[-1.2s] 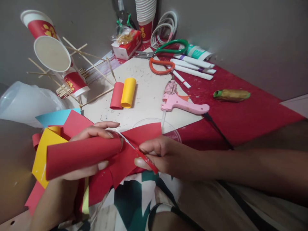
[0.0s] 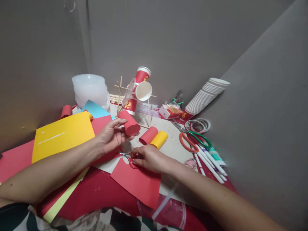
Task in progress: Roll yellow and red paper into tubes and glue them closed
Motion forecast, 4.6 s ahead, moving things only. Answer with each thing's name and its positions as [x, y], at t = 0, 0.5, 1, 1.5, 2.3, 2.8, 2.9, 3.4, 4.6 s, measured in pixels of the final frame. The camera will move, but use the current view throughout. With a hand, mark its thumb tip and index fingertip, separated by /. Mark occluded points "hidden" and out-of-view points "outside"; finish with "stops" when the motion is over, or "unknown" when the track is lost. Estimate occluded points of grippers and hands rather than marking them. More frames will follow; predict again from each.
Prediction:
red paper tube with closed end: [128, 123] [127, 122] [140, 122] [150, 156] [152, 169] [151, 169] [149, 165] [148, 159] [185, 152]
left hand: [127, 122]/[130, 123] [131, 121]/[132, 123] [128, 117]/[129, 120] [150, 169]/[160, 143] [161, 179]/[162, 168] [161, 177]/[159, 174] [161, 175]/[158, 172] [161, 173]/[156, 162] [228, 184]/[231, 126]
right hand: [135, 161]/[136, 162] [137, 144]/[143, 123] [141, 134]/[143, 124] [147, 164]/[145, 147] [163, 178]/[149, 149] [163, 187]/[151, 147] [170, 185]/[158, 142] [184, 172]/[172, 143] [183, 172]/[174, 157]

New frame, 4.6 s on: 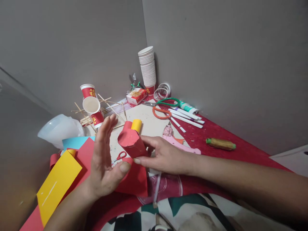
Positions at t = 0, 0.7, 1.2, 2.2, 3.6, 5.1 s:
red paper tube with closed end: [132, 143] [122, 133] [135, 137] [151, 131] [149, 153] [148, 153]
left hand: [131, 163]/[114, 121] [105, 124]/[109, 119] [106, 126]/[117, 121] [132, 138]/[138, 137] [153, 159]/[144, 130] [150, 157]/[144, 135]
right hand: [134, 161]/[128, 152] [138, 146]/[136, 134] [138, 143]/[134, 143] [147, 125]/[148, 128] [141, 144]/[137, 139] [177, 150]/[179, 144]

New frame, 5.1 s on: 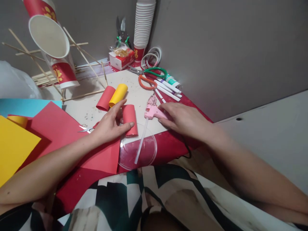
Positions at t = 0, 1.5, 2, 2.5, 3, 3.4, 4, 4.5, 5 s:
red paper tube with closed end: [130, 121] [127, 124] [126, 126] [128, 125] [131, 124] [132, 122] [133, 115] [133, 115] [128, 111]
pink glue gun: [155, 112] [170, 106] stops
left hand: [133, 124]/[127, 102] [126, 111]/[127, 103] [123, 111]/[124, 105] [125, 117]/[125, 107] [126, 117]/[128, 111] [127, 115]/[126, 103] [127, 113]/[126, 102] [120, 114]/[124, 105] [137, 132]/[134, 118]
right hand: [157, 118]/[159, 113] [132, 144]/[122, 105] [135, 144]/[124, 109] [139, 140]/[129, 108] [141, 125]/[129, 114] [141, 121]/[130, 109] [144, 115]/[135, 104] [141, 119]/[131, 106] [136, 120]/[128, 110]

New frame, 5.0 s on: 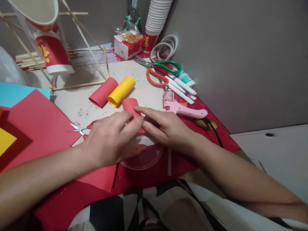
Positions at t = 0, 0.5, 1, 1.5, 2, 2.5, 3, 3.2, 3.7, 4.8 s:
red paper tube with closed end: [132, 110] [135, 113] [134, 113] [136, 113] [136, 111] [134, 113] [143, 119] [140, 123] [141, 122] [122, 100]
left hand: [142, 140]/[139, 121] [137, 137]/[138, 134] [133, 138]/[137, 134] [138, 132]/[134, 127] [139, 120]/[125, 114] [143, 129]/[139, 121] [149, 136]/[151, 118] [147, 137]/[151, 119] [146, 135]/[152, 117] [125, 108]/[126, 105]
right hand: [141, 123]/[132, 110] [147, 114]/[136, 101] [145, 114]/[137, 98] [143, 118]/[135, 98] [142, 122]/[137, 93] [143, 123]/[140, 91] [144, 126]/[143, 124] [143, 126]/[140, 120] [148, 121]/[142, 112] [184, 74]/[178, 75]

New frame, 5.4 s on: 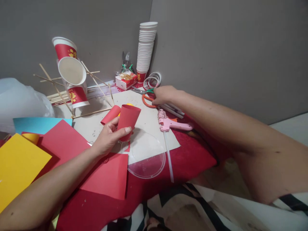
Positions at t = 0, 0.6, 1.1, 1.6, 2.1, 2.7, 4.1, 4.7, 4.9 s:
red paper tube with closed end: [128, 122] [123, 120] [129, 126] [131, 139] [123, 131] [124, 132] [133, 142] [134, 148] [136, 151]
large green and orange scissors: [146, 94] [155, 95] [201, 82] [182, 110] [186, 134] [169, 131] [169, 137] [168, 140] [166, 141]
left hand: [131, 128]/[130, 124] [127, 122]/[128, 122] [135, 133]/[135, 125] [140, 139]/[142, 132] [129, 127]/[130, 123] [133, 131]/[132, 125] [143, 140]/[143, 140] [148, 148]/[146, 152] [149, 151]/[150, 154]
right hand: [153, 104]/[155, 100] [160, 96]/[166, 96] [154, 116]/[164, 107] [137, 135]/[147, 122] [169, 142]/[182, 132] [164, 143]/[171, 130] [162, 147]/[175, 139] [162, 152]/[172, 142] [160, 154]/[170, 143]

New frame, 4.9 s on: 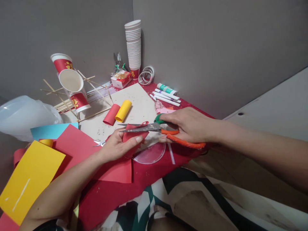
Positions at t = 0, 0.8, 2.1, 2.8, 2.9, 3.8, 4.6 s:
red paper tube with closed end: [134, 139] [121, 126] [133, 105] [133, 111] [133, 111] [133, 115] [137, 121]
large green and orange scissors: [162, 128] [148, 95] [135, 100] stops
left hand: [144, 138]/[147, 140] [120, 111]/[126, 114] [121, 116]/[118, 109] [124, 126]/[116, 108] [127, 129]/[116, 107] [129, 132]/[119, 108] [125, 124]/[127, 116]
right hand: [157, 140]/[166, 130] [148, 97]/[154, 93] [137, 96]/[140, 95] [136, 102]/[141, 102] [136, 104]/[141, 104] [136, 107]/[141, 107] [131, 117]/[133, 115]

